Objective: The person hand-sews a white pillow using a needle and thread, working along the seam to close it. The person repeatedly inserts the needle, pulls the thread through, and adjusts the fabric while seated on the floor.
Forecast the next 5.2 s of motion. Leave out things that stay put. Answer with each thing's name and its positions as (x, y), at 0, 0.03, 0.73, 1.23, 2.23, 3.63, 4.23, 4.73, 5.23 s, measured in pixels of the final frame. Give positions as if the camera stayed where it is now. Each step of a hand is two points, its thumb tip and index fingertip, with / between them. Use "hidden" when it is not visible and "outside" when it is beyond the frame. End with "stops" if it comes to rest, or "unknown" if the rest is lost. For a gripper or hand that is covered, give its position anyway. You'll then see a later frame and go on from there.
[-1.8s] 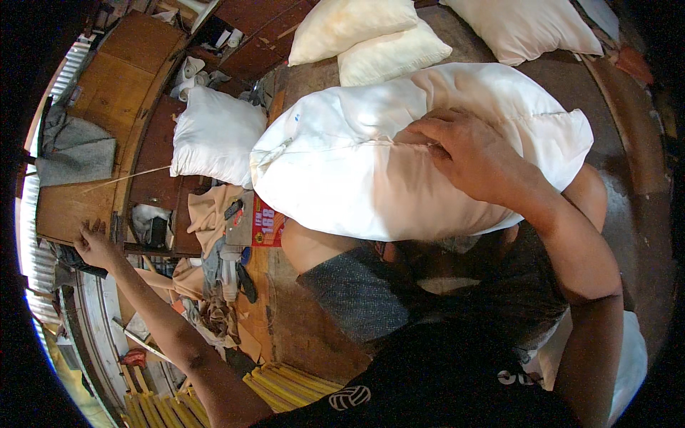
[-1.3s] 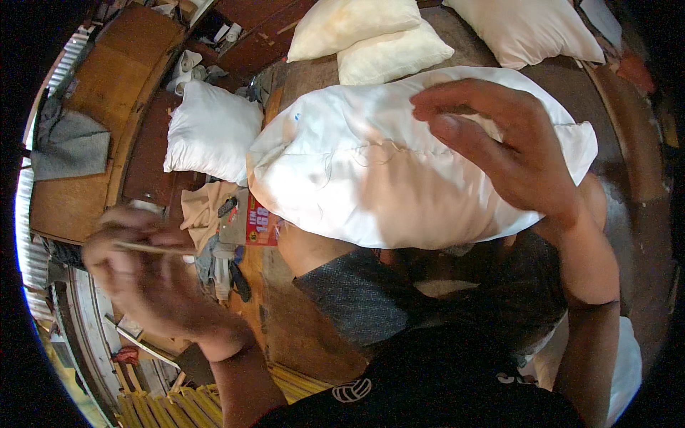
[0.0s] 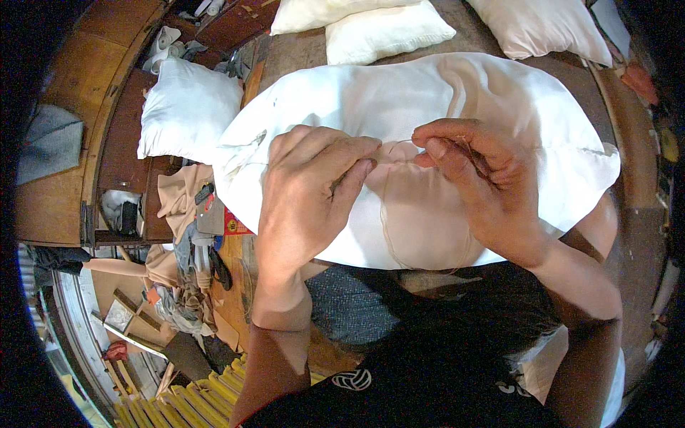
large white pillow: (412, 171) (412, 172) (407, 175) (406, 178) (413, 181) (413, 192) (411, 186) (414, 176) (410, 167)
sewing needle with thread: (398, 142) (396, 145) (389, 150) (388, 156) (397, 152) (399, 164) (381, 175) (91, 247) (95, 237)
left hand: (360, 165)/(366, 149) (360, 165)/(366, 151) (359, 160)/(359, 156) (359, 160)/(361, 155) (360, 176)/(363, 165) (375, 174)/(376, 161) (358, 195)/(354, 184) (84, 271)/(76, 242) (83, 241)/(82, 233)
right hand: (437, 151)/(418, 139) (435, 153)/(417, 140) (427, 160)/(411, 147) (422, 164)/(404, 157) (429, 140)/(411, 141) (416, 144)/(399, 161) (421, 140)/(404, 147) (431, 154)/(422, 139) (446, 171)/(428, 154)

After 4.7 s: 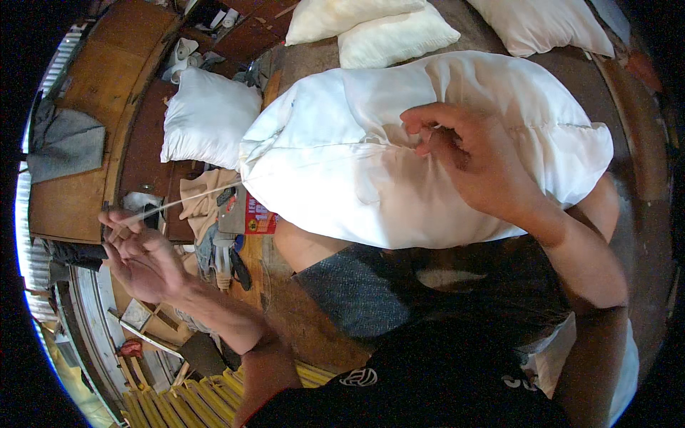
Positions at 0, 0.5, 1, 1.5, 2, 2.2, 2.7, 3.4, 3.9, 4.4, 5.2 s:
sewing needle with thread: (118, 226) (118, 232) (122, 245) (384, 219) (413, 108) (407, 121) (406, 125) (401, 125) (390, 134) (383, 138) (380, 138)
left hand: (109, 247)/(104, 220) (105, 235)/(104, 227) (125, 244)/(131, 237) (340, 234)/(326, 225) (359, 133)/(363, 117) (367, 142)/(368, 129) (359, 138)/(359, 128) (362, 157)/(362, 147) (359, 164)/(360, 155) stops
right hand: (425, 137)/(417, 125) (443, 155)/(426, 141) (439, 155)/(434, 138) (422, 231)/(409, 202) (444, 114)/(427, 105) (435, 121)/(424, 114) (433, 119)/(422, 120) (431, 130)/(421, 122) (416, 135)/(404, 129) (407, 134)/(397, 130) (402, 134)/(393, 133)

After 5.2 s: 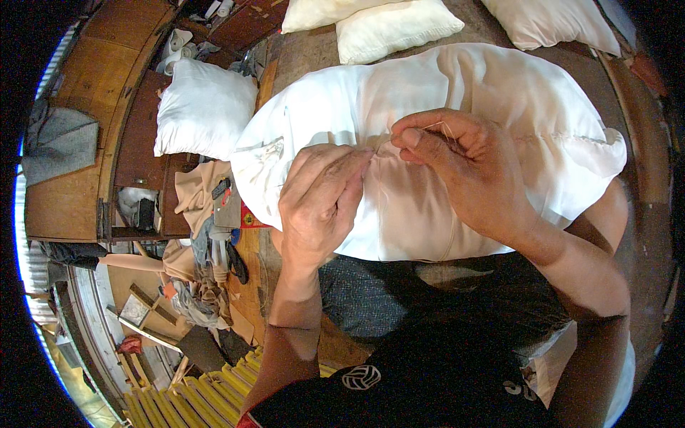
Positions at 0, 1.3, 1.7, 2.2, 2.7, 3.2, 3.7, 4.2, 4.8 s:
sewing needle with thread: (385, 139) (382, 149) (394, 137) (390, 139) (393, 139) (394, 143) (391, 148) (391, 154) (359, 167)
left hand: (358, 169)/(364, 152) (359, 158)/(360, 149) (357, 164)/(360, 154) (361, 164)/(363, 155) (360, 162)/(360, 151) (363, 162)/(365, 150) (363, 163)/(365, 153) (370, 169)/(371, 159) (355, 173)/(347, 170)
right hand: (410, 136)/(398, 133) (403, 138)/(394, 146) (413, 120)/(401, 133) (412, 126)/(398, 129) (408, 123)/(398, 134) (408, 124)/(397, 137) (406, 128)/(394, 136) (402, 134)/(391, 148) (411, 115)/(394, 130)

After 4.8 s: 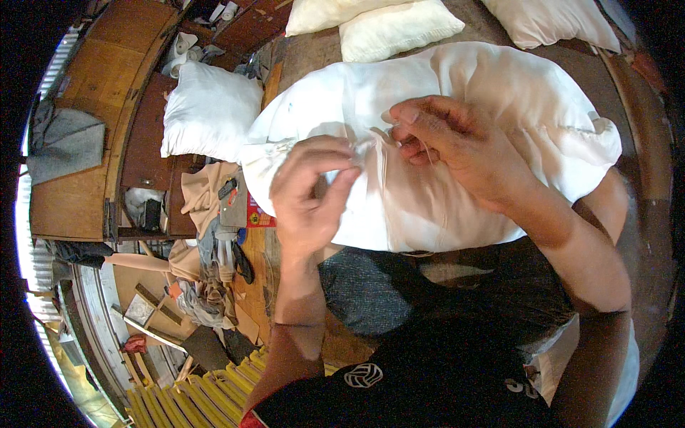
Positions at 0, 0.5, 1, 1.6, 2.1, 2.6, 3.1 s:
large white pillow: (415, 169) (410, 164) (414, 161) (418, 116) (405, 153) stops
sewing needle with thread: (359, 163) (47, 301) hidden (376, 147) (395, 134) (388, 137) (371, 126)
right hand: (406, 113)/(391, 128) (416, 122)/(403, 131) (429, 109)/(413, 104) (431, 190)/(409, 144) (434, 111)/(416, 114) (416, 134)/(409, 128) (412, 127)/(399, 119)

